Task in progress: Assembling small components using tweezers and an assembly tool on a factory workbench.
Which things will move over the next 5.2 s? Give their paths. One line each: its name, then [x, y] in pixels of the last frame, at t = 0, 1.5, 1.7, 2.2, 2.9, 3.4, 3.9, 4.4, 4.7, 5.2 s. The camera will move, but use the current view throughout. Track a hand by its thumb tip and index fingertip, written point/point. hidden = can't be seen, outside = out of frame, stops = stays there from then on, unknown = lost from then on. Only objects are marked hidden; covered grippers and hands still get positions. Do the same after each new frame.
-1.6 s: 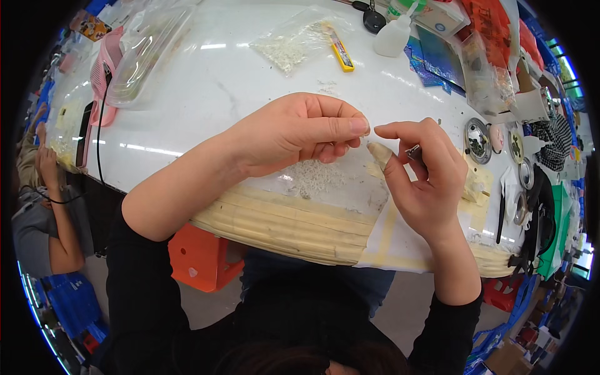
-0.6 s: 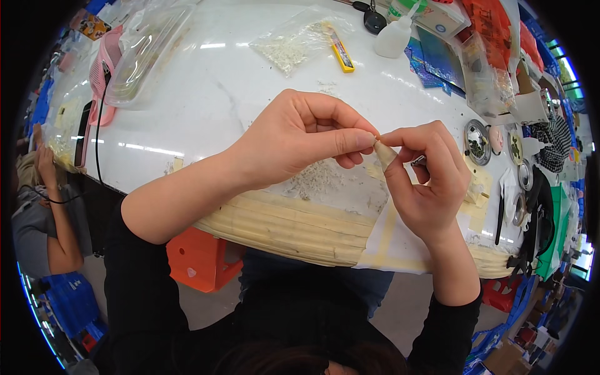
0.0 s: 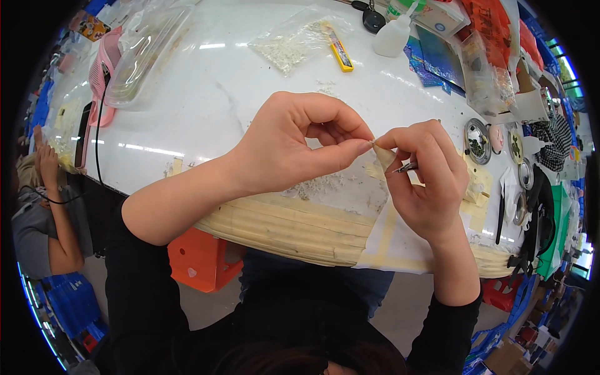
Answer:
metal craft knife: [412, 166] [391, 150] [390, 151] [391, 154] [390, 154] [391, 154] [393, 161] [403, 142] [416, 160] [412, 159]
tiny white plastic piece: [373, 142] [375, 151] [374, 152] [374, 153] [374, 154] [375, 153] [377, 159] [370, 136] [369, 131] [371, 129]
right hand: [393, 156]/[387, 142] [376, 152]/[391, 152] [381, 154]/[391, 153] [385, 158]/[391, 156] [377, 156]/[395, 157] [382, 157]/[394, 155] [377, 170]/[384, 168] [385, 148]/[396, 142] [391, 148]/[372, 112] [390, 152]/[368, 115]

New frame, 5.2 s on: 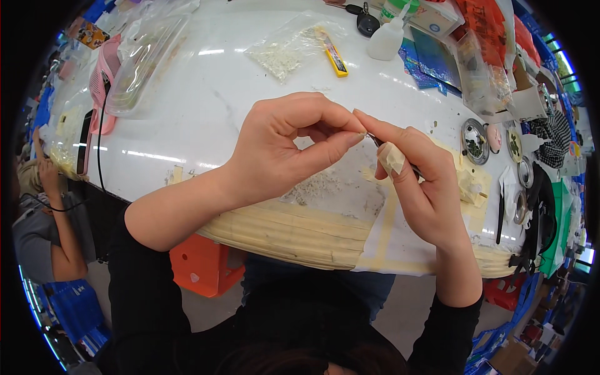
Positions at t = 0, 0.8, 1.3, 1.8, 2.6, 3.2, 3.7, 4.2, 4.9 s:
metal craft knife: [407, 162] [410, 166] [409, 166] [418, 154] [414, 155] [416, 164] [415, 164] [416, 166] [410, 157]
tiny white plastic piece: [366, 134] [367, 136] [367, 139] [361, 123] [366, 142] [369, 153] stops
left hand: [346, 142]/[358, 132] [344, 141]/[359, 132] [344, 141]/[356, 133] [348, 121]/[357, 128] [343, 147]/[356, 140] [340, 150]/[363, 145] [344, 153]/[365, 145] [346, 153]/[363, 148] [356, 160]/[366, 147]
right hand: [385, 156]/[362, 120] [396, 163]/[365, 118] [400, 165]/[365, 121] [400, 142]/[379, 114] [385, 151]/[378, 124] [380, 166]/[380, 153] [378, 166]/[383, 154] [377, 168]/[380, 158] [379, 157]/[375, 159]

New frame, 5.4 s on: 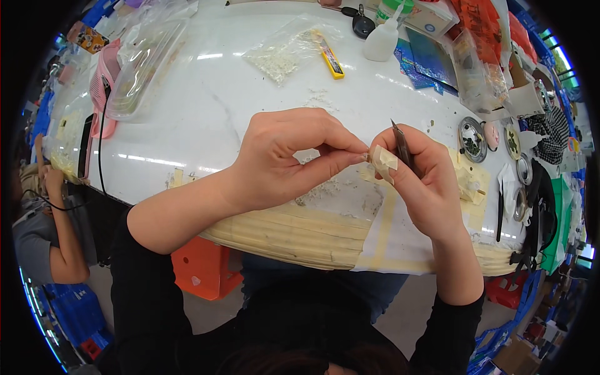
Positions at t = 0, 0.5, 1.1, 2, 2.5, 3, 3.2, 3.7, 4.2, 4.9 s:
metal craft knife: [405, 154] [400, 153] [377, 144] [375, 147] [375, 147] [386, 141] [422, 153] [411, 163] [399, 172] [402, 136]
tiny white plastic piece: [368, 155] [366, 152] [361, 132] [361, 136] [360, 137] [362, 133] [362, 137] [374, 138] [355, 124] [362, 129]
left hand: [350, 159]/[361, 149] [349, 161]/[358, 147] [340, 134]/[352, 126] [341, 139]/[353, 128] [342, 140]/[352, 130] [341, 138]/[348, 129] [351, 135]/[356, 136] [353, 148]/[366, 140] [342, 137]/[347, 121] [348, 139]/[353, 130]
right hand: [375, 155]/[372, 160] [374, 156]/[372, 159] [388, 157]/[366, 117] [388, 160]/[358, 118] [393, 162]/[360, 118] [394, 154]/[370, 115] [390, 150]/[379, 121] [395, 155]/[386, 130] [379, 172]/[357, 119] [385, 144]/[383, 136]

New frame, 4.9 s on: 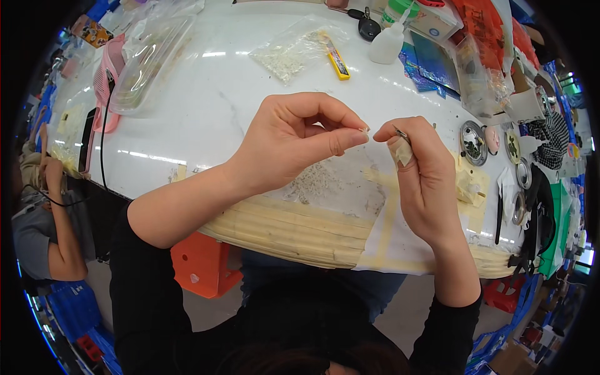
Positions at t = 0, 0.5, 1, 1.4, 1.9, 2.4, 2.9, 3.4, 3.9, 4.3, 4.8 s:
metal craft knife: [405, 138] [394, 160] [391, 160] [390, 162] [392, 160] [414, 151] [417, 180] [414, 125] [429, 129] [428, 132] [422, 135]
tiny white plastic piece: [367, 130] [371, 156] [370, 157] [369, 159] [370, 155] [363, 139] [357, 133] [324, 92] hidden hidden hidden
left hand: [352, 139]/[358, 131] [351, 161]/[362, 154] [349, 156]/[362, 152] [347, 156]/[361, 151] [349, 157]/[361, 151] [356, 148]/[354, 144] [352, 139]/[349, 138] [317, 94]/[317, 90] [334, 117]/[349, 108] [329, 136]/[330, 131] [330, 153]/[326, 148]
right hand: [388, 145]/[387, 137] [356, 169]/[393, 159] [354, 165]/[395, 165] [358, 169]/[388, 161] [361, 166]/[391, 156] [386, 148]/[384, 144] [387, 164]/[366, 135] [402, 133]/[394, 136] [408, 130]/[399, 130] [407, 133]/[398, 132] [399, 134]/[392, 135]

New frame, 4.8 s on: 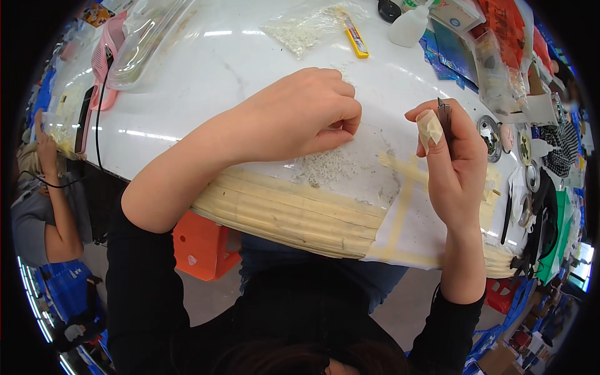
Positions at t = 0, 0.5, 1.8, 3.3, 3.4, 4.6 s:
metal craft knife: [445, 124] [449, 141] [452, 139] [430, 125] [428, 121] [438, 143]
tiny white plastic piece: [353, 138] [381, 127] hidden [390, 115] [377, 92] [387, 111]
left hand: [344, 134]/[340, 128] [365, 129]/[363, 127] [406, 285]/outside [378, 110]/[386, 121] [373, 98]/[385, 106] [372, 99]/[385, 106]
right hand: [422, 120]/[413, 121] [458, 113]/[447, 117] [452, 114]/[441, 107] [430, 117]/[409, 119] [426, 119]/[406, 118] [417, 130]/[408, 115]

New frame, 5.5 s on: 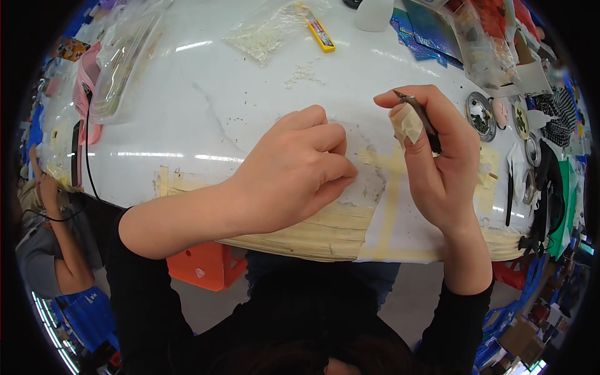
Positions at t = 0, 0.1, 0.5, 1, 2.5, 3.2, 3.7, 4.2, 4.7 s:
metal craft knife: [425, 125] [426, 100] [410, 193] [408, 192] [402, 188] [393, 176] [399, 164] [395, 126] [395, 135]
tiny white plastic piece: hidden hidden hidden [350, 184] [352, 184] hidden hidden [308, 90] [337, 118]
left hand: [336, 181]/[353, 176] [330, 179]/[349, 172] [317, 202]/[341, 186] [327, 207]/[346, 187] [324, 209]/[347, 187] [327, 195]/[343, 181] [339, 182]/[347, 177] [298, 77]/[310, 98] [319, 105]/[332, 124]
right hand: [401, 113]/[391, 104] [423, 107]/[402, 95] [415, 198]/[403, 182] [390, 196]/[378, 177] [390, 201]/[373, 177] [409, 191]/[391, 158] [415, 179]/[401, 153] [373, 137]/[373, 115] [351, 133]/[348, 111]

